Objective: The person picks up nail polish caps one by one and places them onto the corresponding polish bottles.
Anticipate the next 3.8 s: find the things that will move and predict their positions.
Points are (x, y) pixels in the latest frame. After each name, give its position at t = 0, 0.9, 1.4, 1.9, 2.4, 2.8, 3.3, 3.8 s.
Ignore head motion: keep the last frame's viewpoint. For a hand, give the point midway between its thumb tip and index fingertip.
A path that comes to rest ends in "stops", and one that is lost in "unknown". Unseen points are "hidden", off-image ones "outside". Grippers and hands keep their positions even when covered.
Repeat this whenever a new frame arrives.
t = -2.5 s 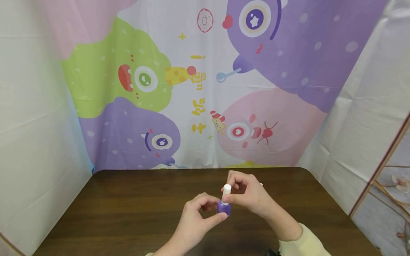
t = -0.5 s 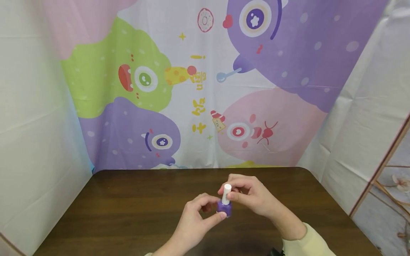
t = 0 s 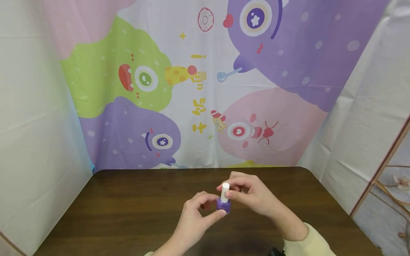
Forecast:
purple nail polish bottle with white cap: (224, 201) (231, 191) (239, 187) (246, 185) (250, 189) (251, 193) (252, 196) (254, 198)
left hand: (222, 203) (215, 196) (200, 190) (186, 192) (176, 197) (173, 201) (173, 207) (173, 210)
right hand: (220, 189) (228, 180) (236, 177) (243, 175) (248, 179) (248, 184) (249, 187) (249, 188)

